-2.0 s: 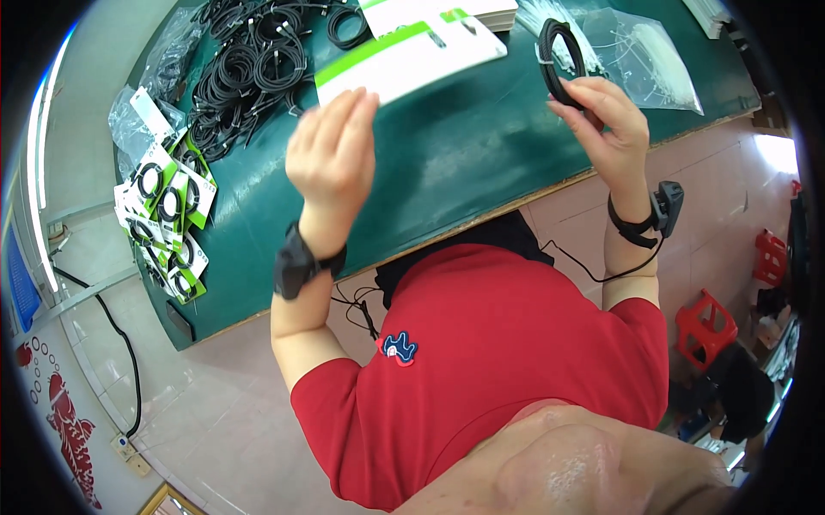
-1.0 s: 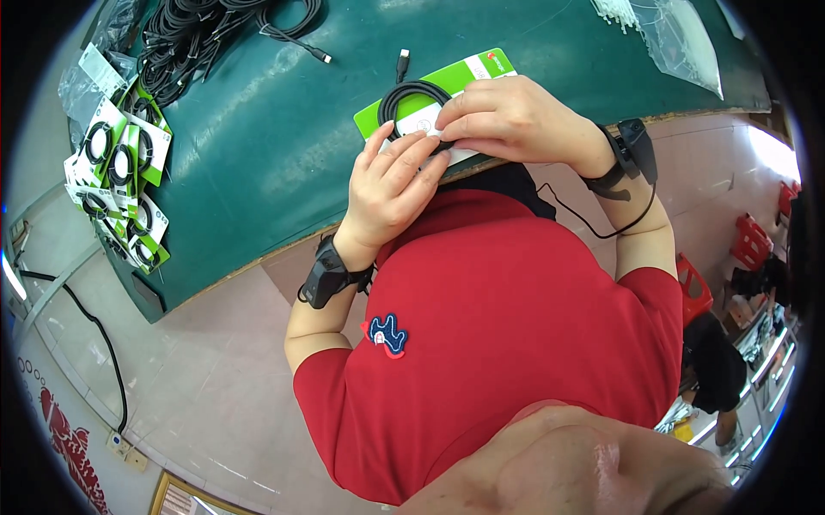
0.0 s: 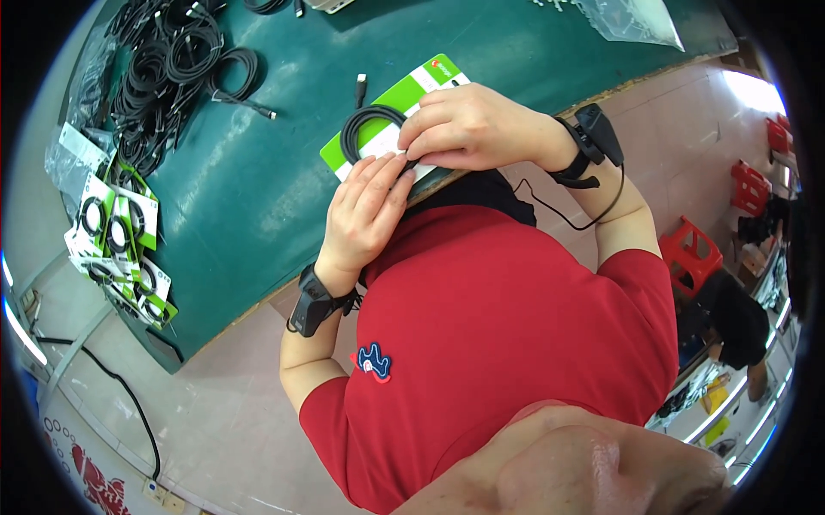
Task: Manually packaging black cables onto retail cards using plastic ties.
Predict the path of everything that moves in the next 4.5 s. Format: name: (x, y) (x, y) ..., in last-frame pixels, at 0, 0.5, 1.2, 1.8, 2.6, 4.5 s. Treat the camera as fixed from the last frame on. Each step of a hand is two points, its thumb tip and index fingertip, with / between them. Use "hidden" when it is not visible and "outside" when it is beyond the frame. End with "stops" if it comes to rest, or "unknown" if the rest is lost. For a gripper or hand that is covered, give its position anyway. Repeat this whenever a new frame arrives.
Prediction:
green and white retail card: (402, 124) (405, 122) (425, 116) (421, 118) (412, 124) (418, 132)
white plastic zip tie: hidden hidden hidden hidden (503, 39) (425, 96)
left hand: (399, 189)/(411, 171) (400, 182)/(409, 163) (399, 175)/(408, 158) (395, 176)/(405, 160) (382, 181)/(393, 168) (395, 180)/(404, 168)
right hand: (428, 158)/(417, 151) (431, 158)/(423, 147) outside outside (557, 24)/(542, 11) (415, 55)/(404, 50)

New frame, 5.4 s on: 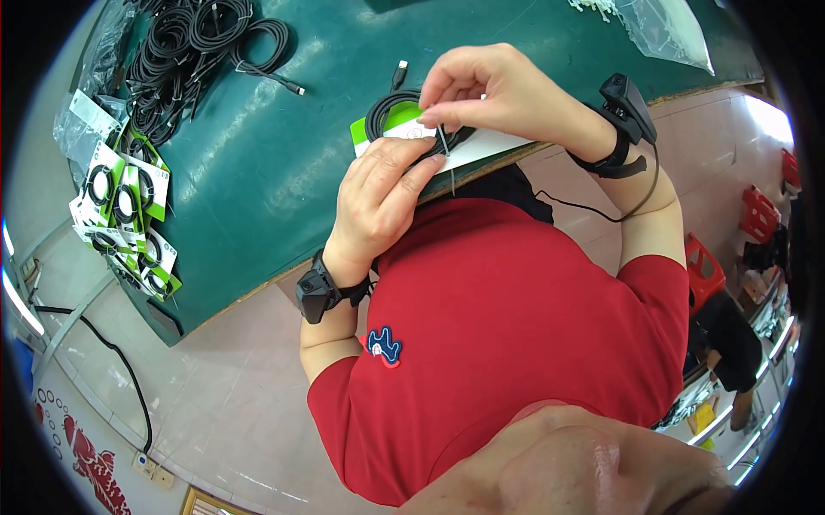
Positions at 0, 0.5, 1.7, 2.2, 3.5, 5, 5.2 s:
green and white retail card: (445, 131) (455, 139) (454, 81) (442, 117) (433, 152) (472, 157) (474, 136)
coiled black cable: (407, 125) (413, 126) (434, 78) hidden hidden (412, 153) (413, 138)
white plastic zip tie: (446, 149) (438, 146) (448, 139) (455, 154) (443, 179) (454, 101) (551, 46)
left hand: (420, 175)/(435, 156) (430, 183)/(443, 159) (388, 127)/(399, 104) (399, 144)/(401, 115) (404, 182)/(394, 139) (423, 203)/(432, 192) (404, 179)/(421, 164)
right hand: (428, 116)/(426, 106) (423, 137)/(430, 127) (443, 131)/(434, 133) (460, 160)/(456, 154) (464, 179)/(463, 171) (457, 50)/(450, 45) outside

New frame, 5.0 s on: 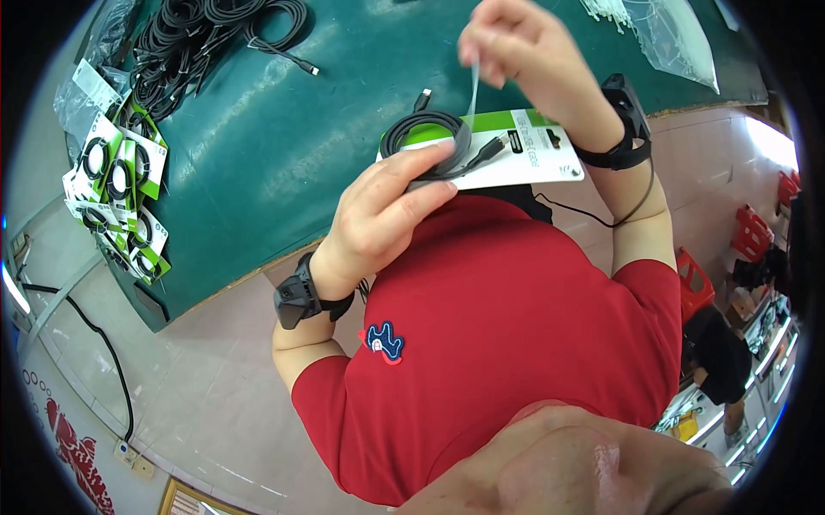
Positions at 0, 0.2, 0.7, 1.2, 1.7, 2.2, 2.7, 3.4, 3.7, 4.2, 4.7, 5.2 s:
green and white retail card: (485, 151) (490, 129) (486, 154) (485, 157) (485, 160) (477, 174) (481, 175) (471, 195) (465, 202) (465, 199) (452, 176) (446, 187)
white plastic zip tie: (473, 93) (571, 50) (487, 59) (472, 75) (458, 91) (447, 132) (458, 129) (452, 165) (454, 172) (451, 168) (429, 134) (430, 156)
left hand: (431, 193)/(443, 181) (415, 167)/(435, 152) (428, 155)/(435, 113) unknown
right hand: (481, 43)/(474, 38) outside (497, 25)/outside unknown

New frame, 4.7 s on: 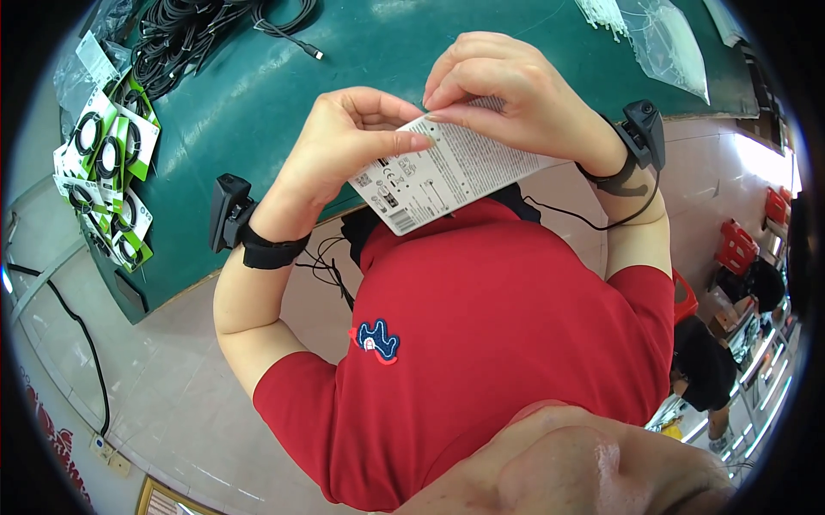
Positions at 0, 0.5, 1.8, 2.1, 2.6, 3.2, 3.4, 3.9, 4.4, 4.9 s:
green and white retail card: (447, 162) (441, 173) (454, 181) (492, 202) (491, 184) (459, 142) (454, 144) (484, 207) (465, 193) (467, 194)
coiled black cable: hidden hidden hidden (434, 178) (433, 164) (430, 170) (429, 173) (427, 178) (418, 168) (417, 162)
white plastic zip tie: (427, 117) (426, 140) hidden (454, 164) (451, 139) (447, 140) (446, 141) (442, 142) (440, 157) (448, 183)
left hand: (426, 142)/(421, 122) (418, 147)/(415, 123) (434, 173)/(421, 152) (441, 221)/(449, 215) (434, 201)/(437, 195) (432, 144)/(423, 127) (428, 146)/(420, 131) (429, 239)/(440, 227) (422, 225)/(432, 215) (427, 212)/(430, 203)
right hand: (443, 120)/(449, 110) (438, 143)/(440, 131) (484, 156)/(471, 141) (474, 150)/(454, 149) (492, 164)/(483, 158) (479, 149)/(453, 133) (475, 153)/(446, 138) (505, 154)/(478, 137) (433, 138)/(424, 133) (459, 171)/(450, 169)

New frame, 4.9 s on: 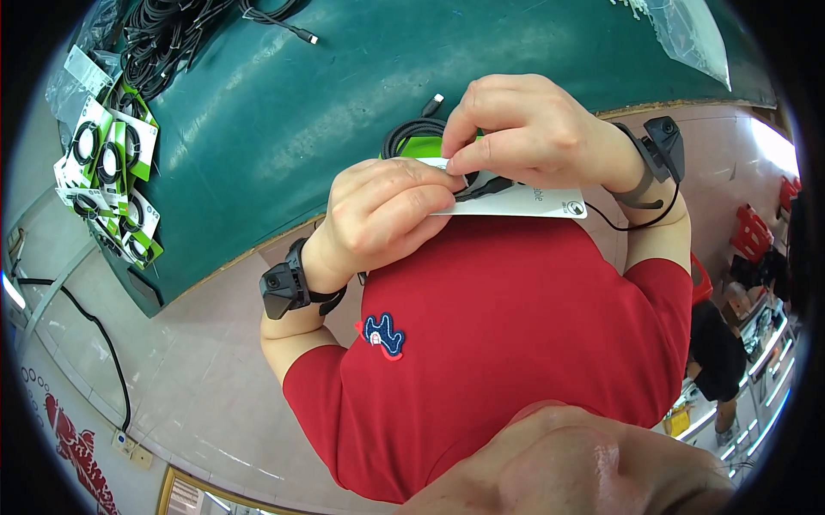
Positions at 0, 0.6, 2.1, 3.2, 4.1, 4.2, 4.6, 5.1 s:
white plastic zip tie: (462, 174) (467, 182) (455, 178) (456, 177) (446, 130) (440, 125) (437, 127) (436, 131)
right hand: (474, 160)/(464, 160) (488, 177)/(474, 165) (493, 189)/(477, 176) (495, 186)/(479, 175) (460, 122)/(426, 101) (458, 113)/(429, 93) (446, 140)/(432, 123) (435, 135)/(429, 116)

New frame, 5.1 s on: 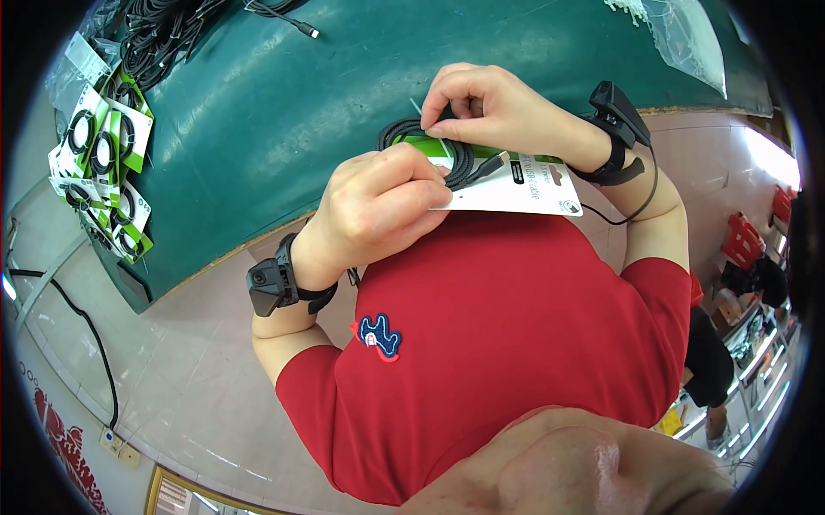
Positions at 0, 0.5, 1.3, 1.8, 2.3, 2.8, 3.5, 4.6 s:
green and white retail card: (483, 178) (481, 180) (481, 182) (479, 182) (482, 177) (463, 134) (488, 164) (477, 122)
coiled black cable: (427, 152) (428, 153) (425, 146) (424, 146) (425, 131) (430, 107) (429, 127) (427, 107)
white plastic zip tie: (432, 129) (433, 130) (458, 175) (457, 195) (469, 193) (468, 142) (465, 185) (439, 103)
left hand: (437, 202)/(437, 195) (439, 205)/(438, 200) (439, 202)/(439, 194) (440, 203)/(440, 195) (444, 184)/(444, 180) (447, 137)/(442, 127) (441, 179)/(439, 178) (426, 133)/(413, 124)
right hand: (431, 132)/(425, 113) (432, 132)/(431, 113) (479, 167)/(464, 157) (485, 193)/(470, 181) (502, 198)/(472, 175) (494, 148)/(476, 129) (478, 151)/(458, 149) (458, 97)/(441, 91)

